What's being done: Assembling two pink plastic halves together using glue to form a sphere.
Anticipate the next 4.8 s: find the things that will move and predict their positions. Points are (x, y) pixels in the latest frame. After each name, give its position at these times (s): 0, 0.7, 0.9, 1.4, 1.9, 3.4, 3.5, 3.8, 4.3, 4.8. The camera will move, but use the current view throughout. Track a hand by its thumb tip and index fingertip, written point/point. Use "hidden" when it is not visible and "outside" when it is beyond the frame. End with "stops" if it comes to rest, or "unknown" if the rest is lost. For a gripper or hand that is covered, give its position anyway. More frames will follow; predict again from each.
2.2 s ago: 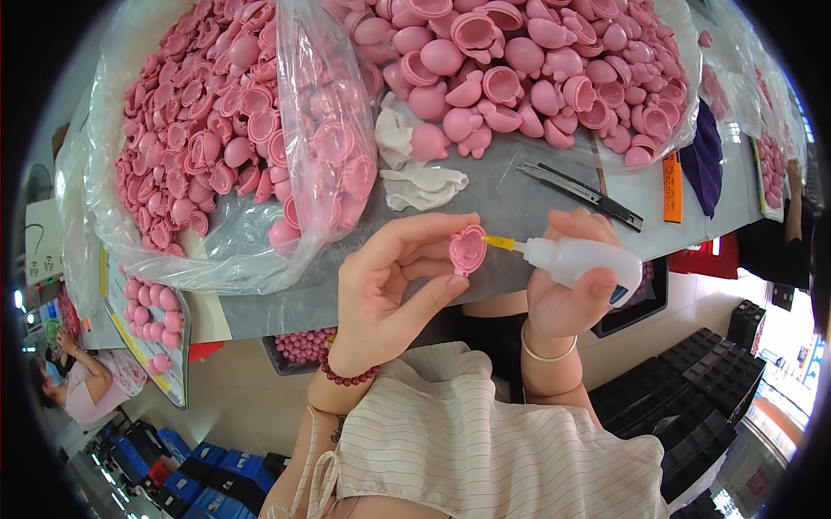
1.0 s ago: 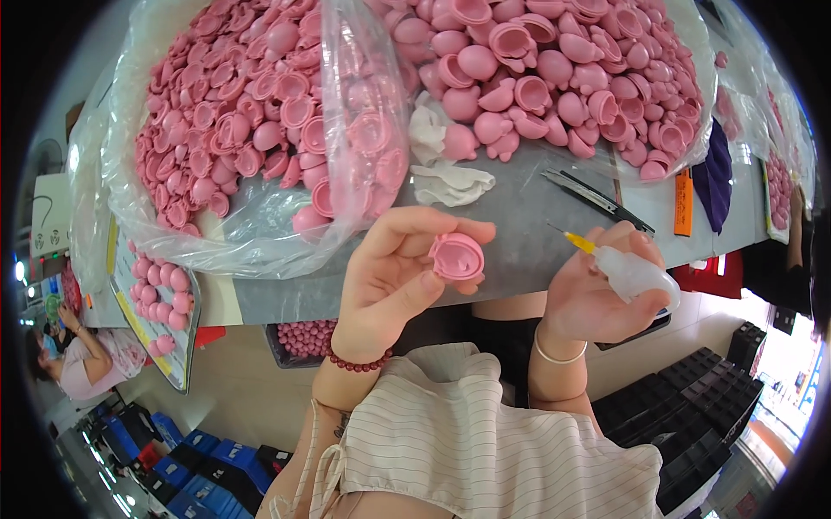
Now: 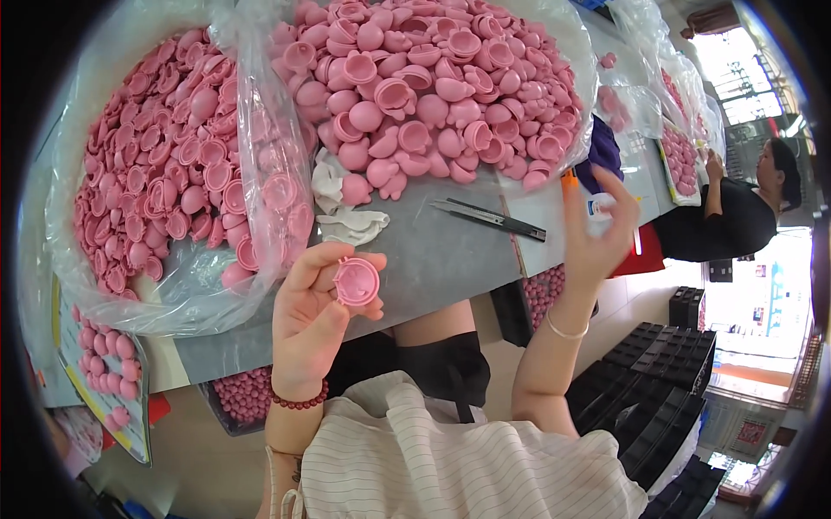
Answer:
pink plastic half shell with rim: (356, 282) (373, 280) (387, 284) (398, 293) (405, 288) (326, 308) (330, 308) (338, 300) (337, 281) (349, 302)
pink plastic domed half: hidden (429, 268) (433, 263) (421, 287) (400, 300) (329, 313) (332, 311) (340, 303) (339, 283) (352, 304)
left hand: (338, 307)/(342, 243) (369, 309)/(359, 247) (384, 314)/(374, 254) (400, 313)/(396, 264) (407, 327)/(396, 269) (300, 345)/(339, 269) (298, 344)/(336, 266) (310, 335)/(340, 260) (315, 316)/(328, 233) (358, 335)/(358, 266)
right hand: (576, 189)/(607, 172) (439, 288)/(439, 252) (449, 278)/(445, 243) (417, 302)/(425, 265) (413, 311)/(414, 299) outside outside outside outside (456, 269)/(443, 274)

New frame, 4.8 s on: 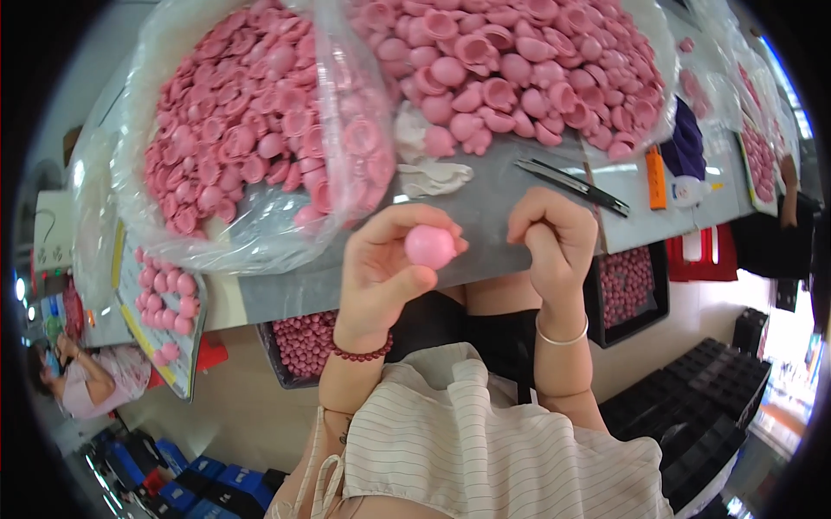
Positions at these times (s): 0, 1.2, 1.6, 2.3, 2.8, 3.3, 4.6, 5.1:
pink plastic half shell with rim: hidden hidden hidden hidden hidden (221, 166) (452, 237) (437, 244)
left hand: (431, 276)/(440, 213) (217, 95)/(198, 76) (226, 89)/(205, 89) (239, 120)/(235, 95) (236, 145)/(230, 139) (235, 146)/(233, 127) (438, 255)/(436, 197) (439, 267)/(424, 215)
right hand: (540, 231)/(526, 234) (540, 234)/(528, 236) (533, 235)/(522, 239) (518, 240)/(510, 241) (503, 237)/(499, 238) (498, 240)/(497, 239) (476, 263)/(477, 251) (656, 230)/(701, 235)

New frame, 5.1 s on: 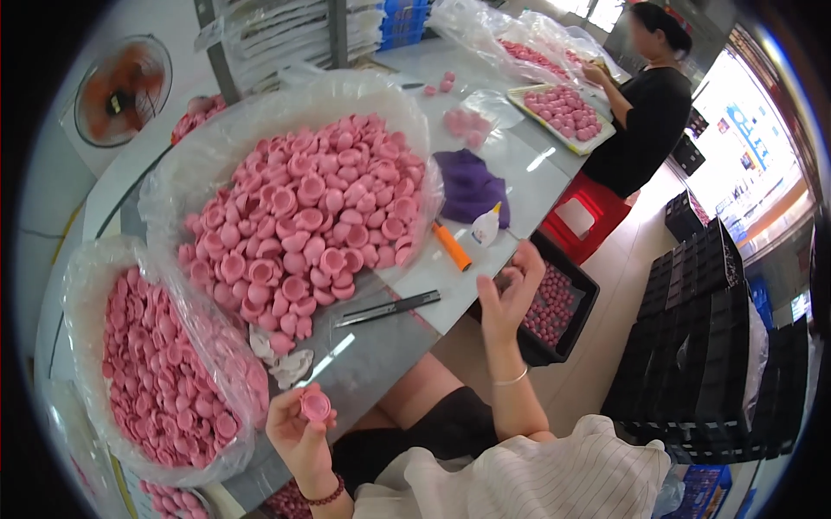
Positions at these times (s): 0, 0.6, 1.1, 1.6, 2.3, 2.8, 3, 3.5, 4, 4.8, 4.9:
white glue bottle with yellow nozzle: (486, 227) (462, 266) (389, 321) (395, 345) (396, 344) (395, 344) (395, 342) (395, 339) (484, 277) (485, 229) (485, 229)
pink plastic half shell with rim: (314, 406) (327, 389) (332, 381) (333, 384) (333, 385) (334, 385) (335, 385) (334, 382) (328, 408) (320, 409) (328, 406)
left hand: (320, 420)/(299, 391) (334, 410)/(310, 375) (341, 399)/(314, 370) (343, 402)/(316, 373) (343, 403)/(316, 373) (345, 403)/(317, 373) (346, 402)/(318, 373) (347, 400)/(319, 372) (336, 425)/(310, 403) (318, 433)/(304, 389) (327, 428)/(313, 386)
right hand: (483, 278)/(524, 245) (482, 265)/(456, 251) (411, 302)/(368, 299) (410, 322)/(366, 334) (405, 325)/(365, 334) (400, 327)/(363, 333) (405, 323)/(366, 327) (397, 319)/(362, 323) (491, 278)/(487, 248) (406, 260)/(400, 234) (385, 264)/(373, 240)

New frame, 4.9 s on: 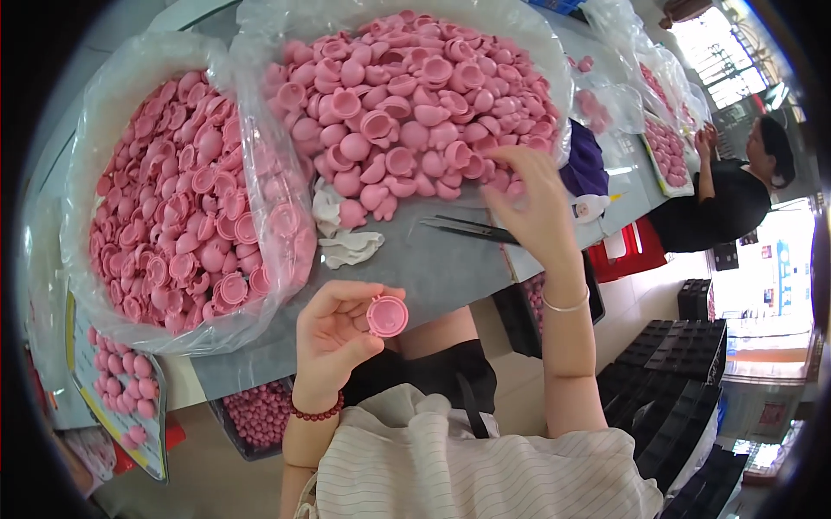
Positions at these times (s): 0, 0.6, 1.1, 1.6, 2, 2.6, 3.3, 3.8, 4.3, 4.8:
pink plastic half shell with rim: (387, 315) (391, 305) (392, 293) (403, 302) (388, 299) (383, 305) (382, 306) (372, 325) (336, 331) hidden
pink plastic domed half: hidden (426, 292) (433, 275) (417, 301) (398, 304) (386, 311) (384, 312) (374, 329) (338, 337) hidden
left hand: (380, 343)/(372, 284) (388, 327)/(374, 277) (398, 317)/(377, 269) (412, 324)/(400, 279) (411, 329)/(390, 274) (393, 328)/(376, 289) (393, 330)/(376, 286) (382, 350)/(364, 295) (340, 350)/(337, 312) (113, 367)/(106, 354)
right hand: (496, 187)/(499, 159) (437, 297)/(449, 291) (443, 292)/(444, 261) (419, 319)/(418, 287) (438, 315)/(435, 306) (416, 264)/(409, 260) (412, 271)/(407, 271) (414, 273)/(409, 277) (410, 273)/(407, 272) (409, 281)/(406, 279)

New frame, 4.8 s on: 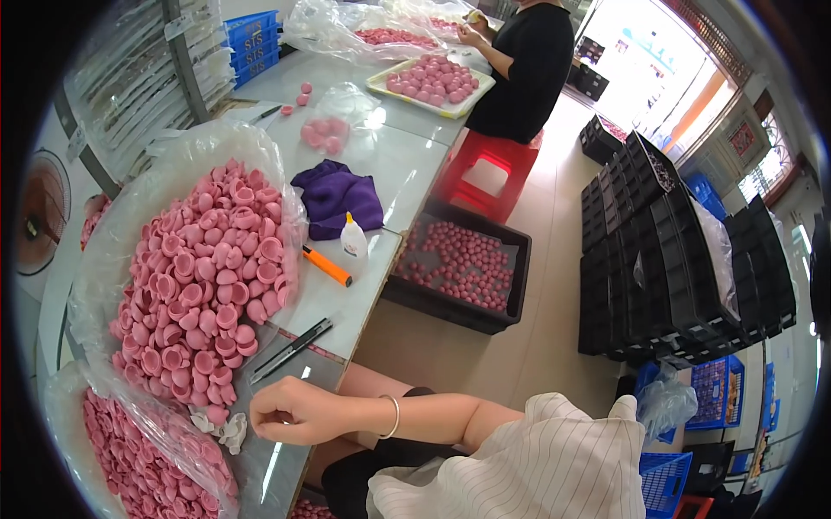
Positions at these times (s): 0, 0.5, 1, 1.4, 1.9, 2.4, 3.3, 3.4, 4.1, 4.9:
white glue bottle with yellow nozzle: (353, 240) (353, 240) (353, 240) (353, 240) (353, 240) (353, 240) (353, 240) (353, 240) (355, 239) (304, 293)
orange utility knife: (327, 266) (327, 266) (327, 266) (327, 266) (327, 266) (327, 266) (327, 266) (327, 266) (327, 266) (340, 283)
left hand: outside outside outside (216, 513)/(178, 500) (200, 514)/(183, 502) (195, 508)/(179, 502) outside outside (256, 465)/(237, 436) (263, 465)/(238, 432)

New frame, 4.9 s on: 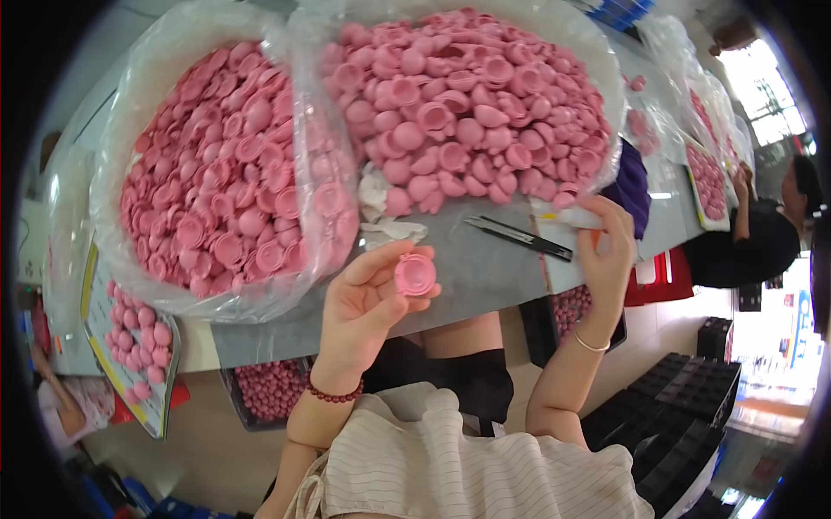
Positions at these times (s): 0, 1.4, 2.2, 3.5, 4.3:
white glue bottle with yellow nozzle: (580, 217) (520, 269) (521, 271) (527, 292) (626, 228)
pink plastic half shell with rim: (414, 274) (436, 276) (437, 276) (418, 268) (426, 286)
orange utility knife: (597, 239) (589, 221) stops
left hand: (404, 297)/(404, 241) (432, 306)/(420, 249) (434, 306)/(423, 249) (418, 298)/(398, 247) (412, 306)/(416, 249)
right hand: (593, 232)/(593, 207) (541, 271)/(488, 246) (537, 273)/(488, 241) (544, 335)/(496, 255) (646, 247)/(678, 251)

